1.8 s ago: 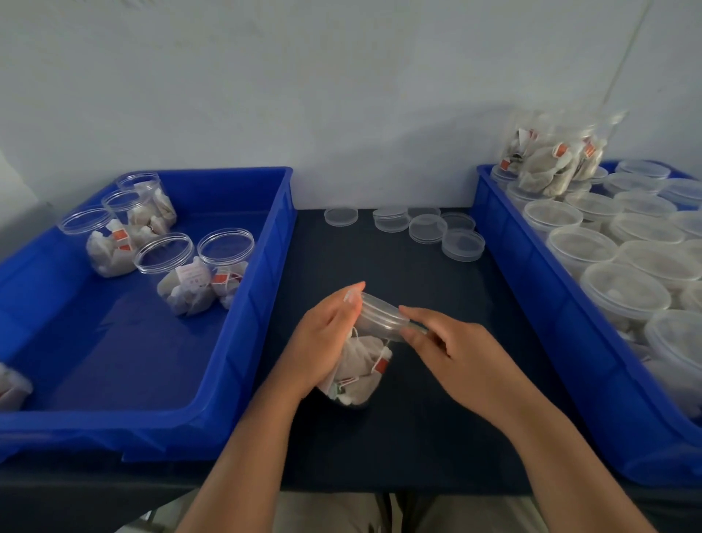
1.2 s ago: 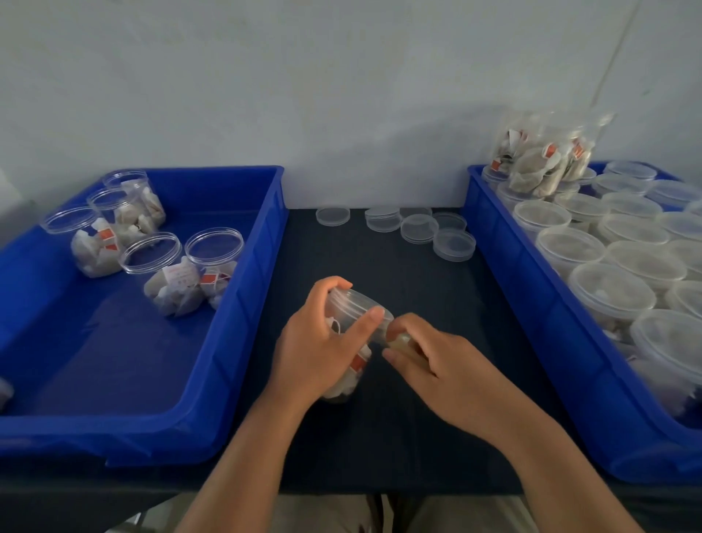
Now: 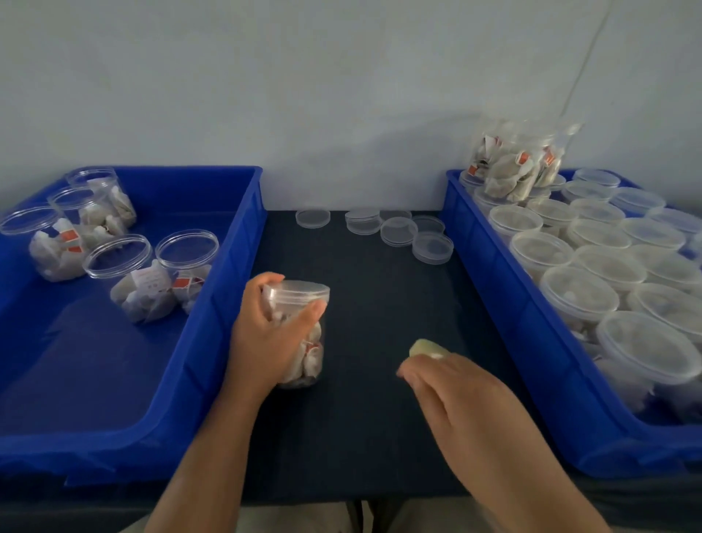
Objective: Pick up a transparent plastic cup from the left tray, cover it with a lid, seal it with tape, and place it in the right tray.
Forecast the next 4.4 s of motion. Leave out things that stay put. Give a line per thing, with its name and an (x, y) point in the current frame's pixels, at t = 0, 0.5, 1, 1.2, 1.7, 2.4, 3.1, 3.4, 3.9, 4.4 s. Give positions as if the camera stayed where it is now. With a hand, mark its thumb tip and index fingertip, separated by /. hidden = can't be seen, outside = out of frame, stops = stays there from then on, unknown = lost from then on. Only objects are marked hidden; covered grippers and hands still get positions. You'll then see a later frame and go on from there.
clear lidded cup of tea bags: (296, 333) (319, 346) (325, 348) (323, 348) (327, 342) (577, 189) (561, 168) stops
left hand: (318, 300)/(287, 276) (344, 321)/(312, 288) (296, 296)/(316, 291) (290, 298)/(303, 276) (289, 292)/(303, 269) (403, 286)/(407, 290) (390, 283)/(392, 284) (380, 283)/(384, 284) (272, 290)/(283, 284) (194, 298)/(205, 283)
right hand: (400, 382)/(385, 369) (379, 368)/(379, 334) (326, 312)/(333, 280) (351, 302)/(338, 278) (315, 339)/(333, 289) (559, 161)/(595, 163) (573, 116)/(662, 90) (474, 183)/(457, 195) (345, 349)/(355, 386) (342, 345)/(360, 387)

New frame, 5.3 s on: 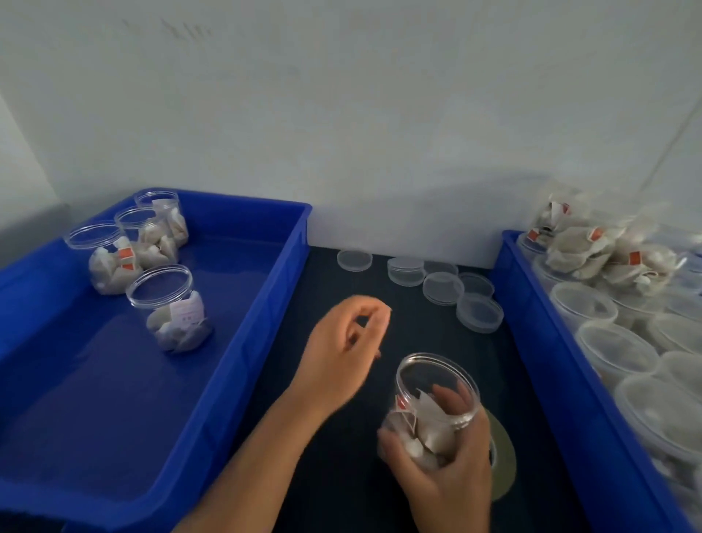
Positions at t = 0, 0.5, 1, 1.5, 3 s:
clear plastic cup of tea bags: (430, 414) (414, 417) (400, 419) (407, 423) hidden
translucent round plastic lid: (354, 259) (357, 261) (355, 306) (364, 361) hidden
left hand: (389, 315)/(393, 310) (381, 286)/(362, 251) (340, 291)/(335, 272) (395, 374)/(355, 325) unknown

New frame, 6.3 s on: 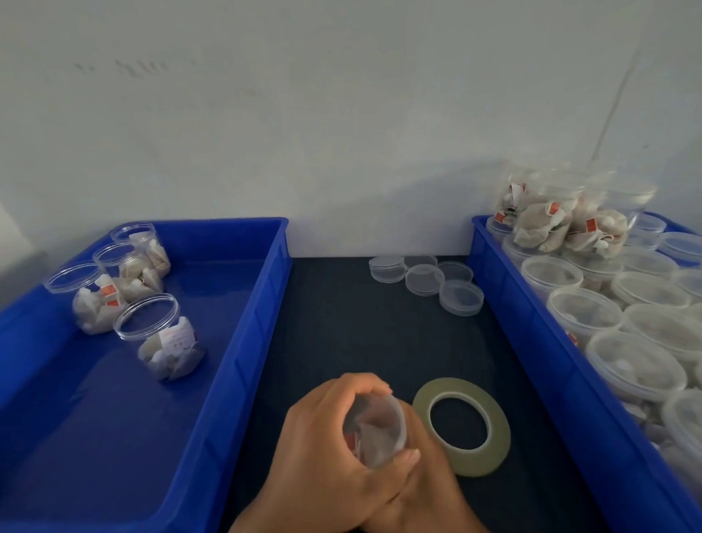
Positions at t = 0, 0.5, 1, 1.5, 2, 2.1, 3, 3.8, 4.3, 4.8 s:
roll of yellowish tape: (461, 425) (461, 425) (456, 417) (450, 406) (443, 413) (440, 409) (447, 396) (432, 400) (432, 401) (429, 395)
translucent round plastic lid: hidden hidden hidden (361, 375) (361, 375) (361, 375) (362, 371) (372, 361) (372, 362) (375, 352)

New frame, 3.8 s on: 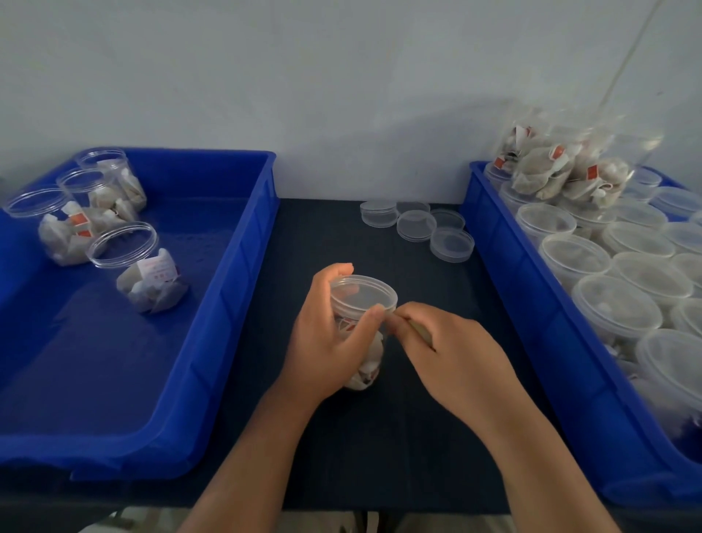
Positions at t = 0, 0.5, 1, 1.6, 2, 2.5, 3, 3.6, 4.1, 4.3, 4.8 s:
clear plastic cup of tea bags: (360, 332) (360, 332) (356, 328) (362, 328) (352, 323) (349, 329) (355, 317) (351, 323) (349, 313) (339, 313) (344, 327)
roll of yellowish tape: (421, 333) (422, 333) (419, 328) (415, 322) (405, 321) (408, 314) (407, 321) (408, 312) (400, 318) (398, 318) (405, 313)
translucent round plastic lid: (363, 296) (364, 296) (366, 288) (375, 291) (360, 288) (375, 293) (365, 289) (372, 290) (356, 284) (347, 279) (363, 292)
left hand: (379, 305)/(352, 266) (377, 302)/(354, 262) (365, 286)/(356, 252) (368, 281)/(351, 259) (358, 275)/(348, 261) (356, 260)/(372, 286) (379, 285)/(351, 260) (360, 253)/(381, 272) (382, 294)/(346, 260) (360, 278)/(342, 256) (348, 274)/(363, 282)
right hand: (389, 320)/(387, 333) (389, 322)/(383, 327) (405, 306)/(387, 308) (393, 308)/(385, 308) (393, 330)/(393, 284) (395, 309)/(384, 276) (379, 320)/(381, 284) (385, 313)/(385, 280) (365, 328)/(376, 278) (370, 331)/(378, 277) (397, 323)/(382, 282)

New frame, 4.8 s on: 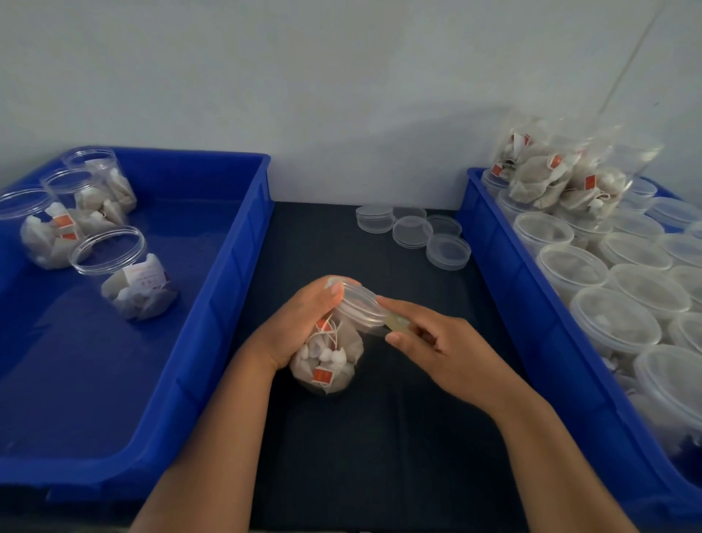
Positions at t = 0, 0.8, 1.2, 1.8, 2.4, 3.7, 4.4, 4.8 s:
clear plastic cup of tea bags: (338, 339) (342, 333) (338, 345) (346, 328) (344, 334) (331, 324) (339, 328) (354, 332)
roll of yellowish tape: (401, 325) (401, 338) (396, 330) (402, 341) (411, 336) (437, 341) stops
translucent round plastic lid: (358, 302) (354, 304) (350, 306) (358, 296) (360, 297) (331, 285) (339, 291) (356, 298)
left hand: (342, 285)/(358, 291) (392, 322)/(354, 273) (350, 294)/(354, 284) (399, 321)/(348, 263) (379, 323)/(359, 265) (353, 304)/(324, 268) (298, 276)/(331, 268) (315, 282)/(339, 268)
right hand: (393, 336)/(378, 293) (374, 342)/(374, 303) (375, 334)/(369, 289) (375, 351)/(383, 292) (381, 327)/(377, 343) (390, 352)/(389, 302) (350, 311)/(358, 264) (352, 326)/(366, 280)

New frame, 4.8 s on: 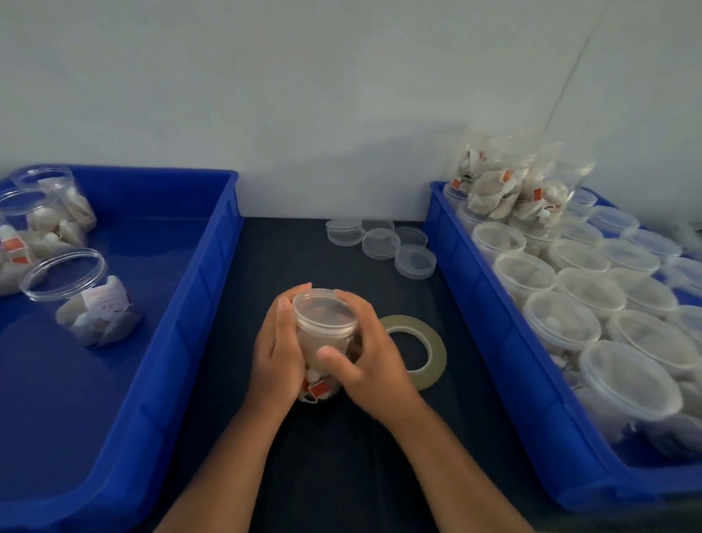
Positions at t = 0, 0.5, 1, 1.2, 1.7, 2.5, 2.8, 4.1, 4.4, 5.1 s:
clear plastic cup of tea bags: (324, 345) (522, 214) (529, 201) (521, 205) stops
clear plastic cup of tea bags: (86, 299) (86, 299) (86, 299) (86, 299) (86, 299) (86, 284) (136, 197) hidden (358, 339) (339, 362)
translucent round plastic lid: (325, 312) (547, 173) (550, 166) stops
translucent round plastic lid: (381, 244) (381, 244) (381, 244) (381, 244) (381, 244) (381, 244) (381, 244) (379, 249) (348, 249) (332, 325)
left hand: (284, 298)/(308, 283) (470, 263)/(480, 260) (534, 339)/(527, 315) (515, 335)/(506, 314) (325, 310)/(326, 308) (119, 265)/(80, 223) (202, 203)/(130, 80) (395, 260)/(386, 224) (363, 242)/(361, 255) (370, 337)/(349, 276)
right hand: (321, 340)/(333, 294) (505, 187)/(562, 158) (495, 206)/(571, 152) (517, 171)/(585, 130) (338, 320)/(338, 326) (331, 354)/(338, 379) (328, 355)/(338, 358) unknown

